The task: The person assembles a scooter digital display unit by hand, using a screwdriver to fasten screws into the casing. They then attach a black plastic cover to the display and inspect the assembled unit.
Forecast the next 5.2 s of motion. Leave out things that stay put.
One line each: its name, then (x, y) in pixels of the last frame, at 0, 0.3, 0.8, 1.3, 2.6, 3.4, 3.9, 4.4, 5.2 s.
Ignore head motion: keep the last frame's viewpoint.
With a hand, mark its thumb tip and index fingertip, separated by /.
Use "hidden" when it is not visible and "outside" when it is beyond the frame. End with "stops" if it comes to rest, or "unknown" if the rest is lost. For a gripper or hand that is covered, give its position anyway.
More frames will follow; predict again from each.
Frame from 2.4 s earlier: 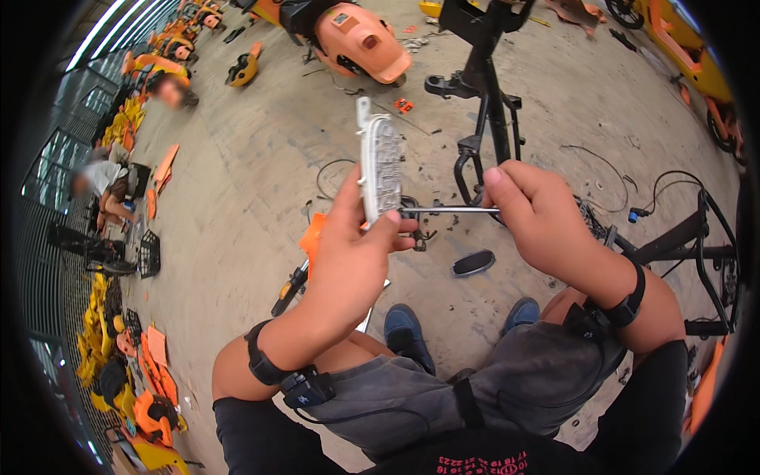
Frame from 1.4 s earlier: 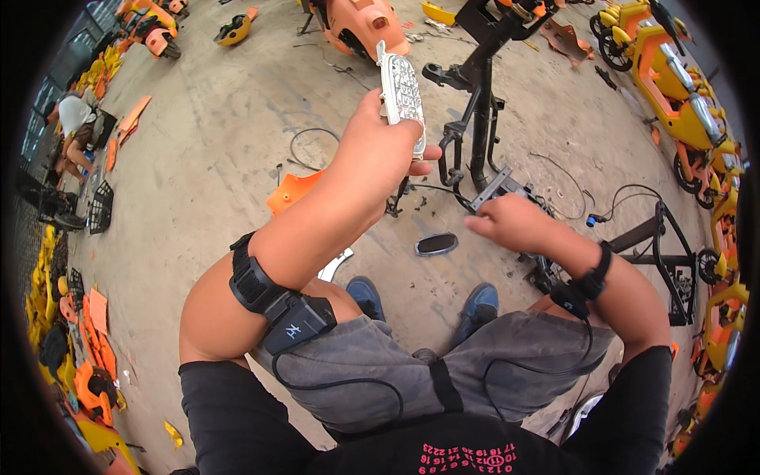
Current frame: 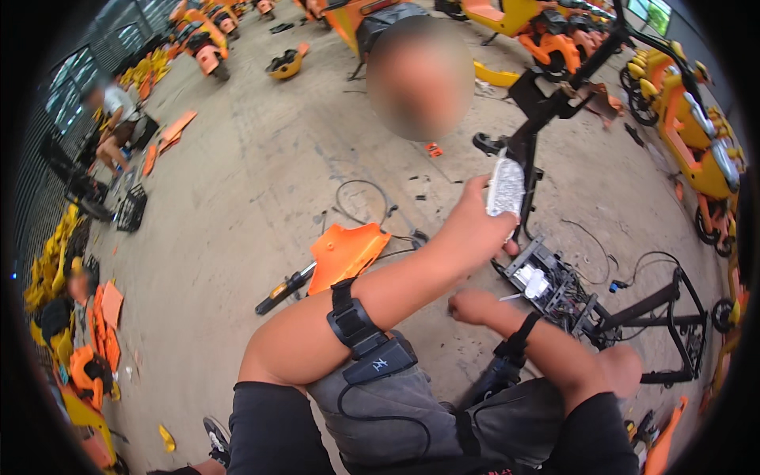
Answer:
white oval display unit: (506, 190) (518, 190) (546, 222) (514, 236) (549, 251) (539, 257) (516, 268) (514, 268) (521, 259)
screwdriver with black and red handle: (505, 298) hidden hidden hidden hidden hidden (581, 242) hidden hidden
large adjustable wrench: (387, 324) (387, 324) (387, 324) (387, 324) (364, 314) (351, 318) (279, 391) (278, 399) (250, 318)
left hand: (513, 218)/(489, 186) (524, 221)/(499, 197) (533, 254)/(527, 226) (515, 262)/(512, 239) (351, 344)/(342, 339) (338, 347)/(329, 346) (288, 420)/(283, 422) (294, 425)/(291, 427) (258, 320)/(282, 332)
right hand: (458, 316)/(458, 313) (535, 288)/(534, 281) (553, 255)/(555, 243) (536, 236)/(541, 223) (565, 220)/(564, 222) (552, 225)/(552, 226) (523, 232)/(523, 232) (523, 232)/(523, 230) (530, 220)/(532, 221)

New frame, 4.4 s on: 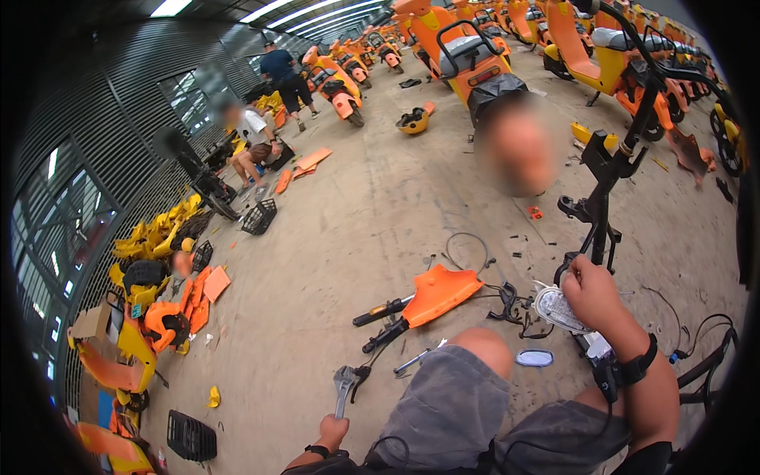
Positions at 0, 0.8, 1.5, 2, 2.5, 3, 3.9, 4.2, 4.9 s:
large adjustable wrench: (342, 393) (352, 290) (352, 280) (371, 285) (425, 321) (426, 334) (427, 351) stops
left hand: (343, 420)/(339, 422) (358, 300)/(372, 318) (323, 275)/(371, 287) (380, 275)/(391, 284) (425, 341)/(418, 342) (421, 377)/(411, 379) (421, 369)/(412, 367) (418, 371)/(410, 371) (412, 246)/(397, 221)

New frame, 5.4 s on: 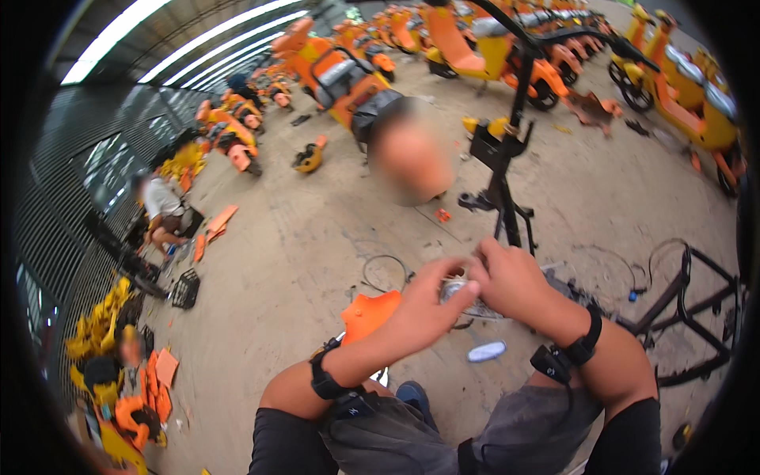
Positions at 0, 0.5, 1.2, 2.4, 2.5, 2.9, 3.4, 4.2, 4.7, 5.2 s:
white oval display unit: (468, 297) (476, 294) (459, 269) (454, 267) (462, 265) (465, 265) (465, 269) (485, 283) stops
screwdriver with black and red handle: hidden (548, 253) hidden hidden hidden hidden hidden (531, 232) (520, 240) (509, 251)
left hand: (467, 287)/(452, 255) (482, 293)/(482, 272) (459, 269)/(460, 249) (455, 273)/(456, 250) (453, 273)/(455, 253) (453, 272)/(459, 251) (455, 270)/(462, 252) (461, 279)/(468, 267) (464, 283)/(473, 272) (465, 285)/(472, 275)
right hand: (472, 263)/(480, 260) (482, 260)/(488, 255) (473, 268)/(471, 258) (468, 280)/(462, 264) (469, 285)/(459, 265) (472, 288)/(459, 261) (476, 282)/(465, 261) (549, 226)/(563, 184) (529, 240)/(535, 204) (512, 256)/(518, 217)

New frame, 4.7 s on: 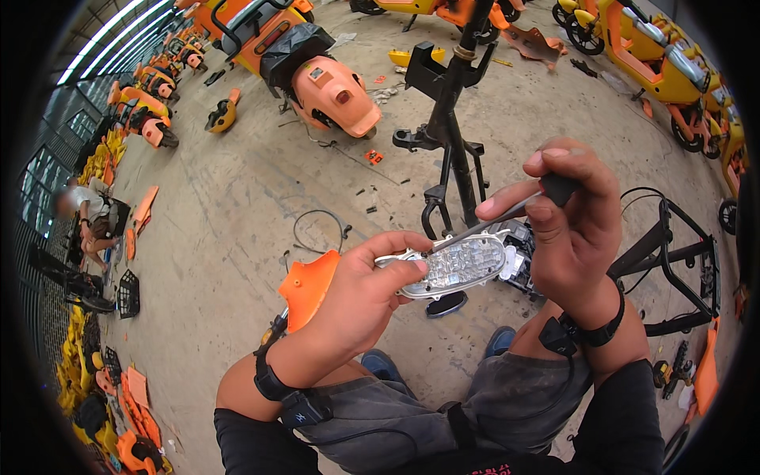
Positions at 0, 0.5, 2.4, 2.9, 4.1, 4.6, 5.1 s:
white oval display unit: (454, 264) (451, 265) (437, 271) (398, 235) (360, 192) (350, 188) (356, 189)
screwdriver with black and red handle: (517, 210) (501, 228) (482, 239) (456, 217) (458, 200) (451, 210) (449, 214)
left hand: (423, 263)/(430, 243) (423, 265)/(430, 247) (414, 268)/(421, 249) (386, 245)/(384, 224) (356, 221)/(336, 177) (351, 224)/(325, 178) (355, 220)/(335, 179)
right hand: (530, 210)/(540, 155) (500, 232)/(517, 177) (478, 234)/(512, 210) (486, 218)/(487, 191) (502, 201)/(498, 155) (495, 187)/(486, 209) (480, 226)/(492, 205)

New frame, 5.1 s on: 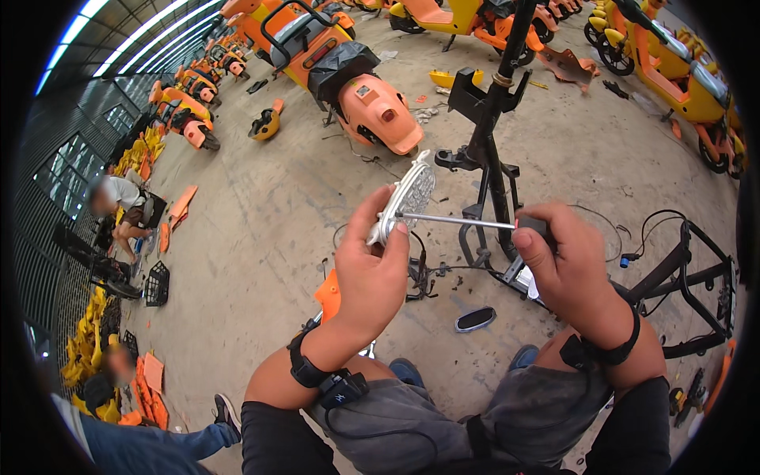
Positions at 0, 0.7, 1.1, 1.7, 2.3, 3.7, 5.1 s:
white oval display unit: (406, 199) (419, 202) (408, 192) (412, 207) (413, 212) (425, 293) (527, 262)
screwdriver with black and red handle: (487, 224) (489, 228) (491, 214) (493, 227) (484, 213) (491, 297) (657, 344)
left hand: (404, 227)/(388, 189) (408, 227)/(392, 192) (404, 226)/(380, 182) (408, 235)/(387, 193) (405, 229)/(387, 195) (412, 311)/(414, 281) (509, 286)/(482, 217)
right hand: (513, 235)/(524, 219) (510, 248)/(522, 211) (529, 212)/(531, 204) (522, 218)/(530, 230) (520, 226)/(522, 195) (526, 284)/(513, 260) (658, 363)/(697, 312)

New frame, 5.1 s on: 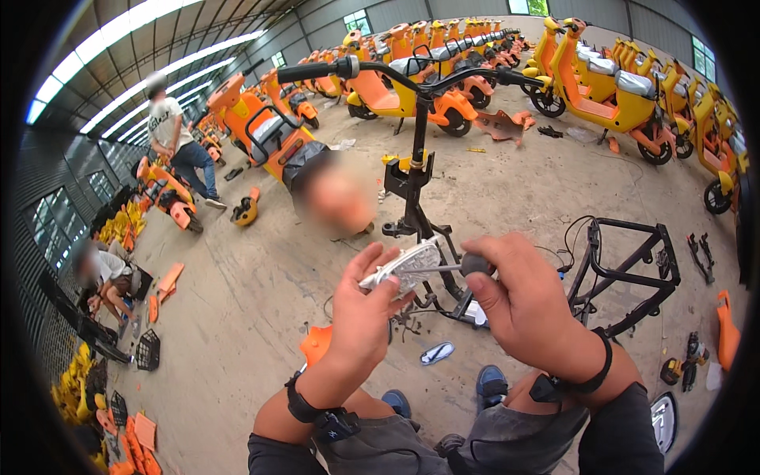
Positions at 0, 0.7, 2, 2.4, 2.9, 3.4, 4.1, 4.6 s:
white oval display unit: (407, 266) (408, 274) (386, 273) (405, 285) (393, 289) (400, 288) (396, 292) (398, 296)
screwdriver with black and red handle: (449, 267) (457, 284) (441, 281) (443, 275) (439, 282) (444, 279) (434, 282) (440, 292)
left hand: (394, 276)/(381, 249) (401, 289)/(395, 264) (388, 291)/(383, 267) (400, 292)/(394, 272) (391, 297)/(386, 276) (397, 296)/(391, 277) (393, 297)/(390, 279) (395, 302)/(391, 283)
right hand: (469, 282)/(470, 246) (474, 296)/(481, 282) (455, 264)/(463, 296) (459, 267)/(462, 261) (460, 279)/(463, 276) (469, 259)/(469, 278) (462, 291)/(459, 269) (461, 279)/(465, 306)

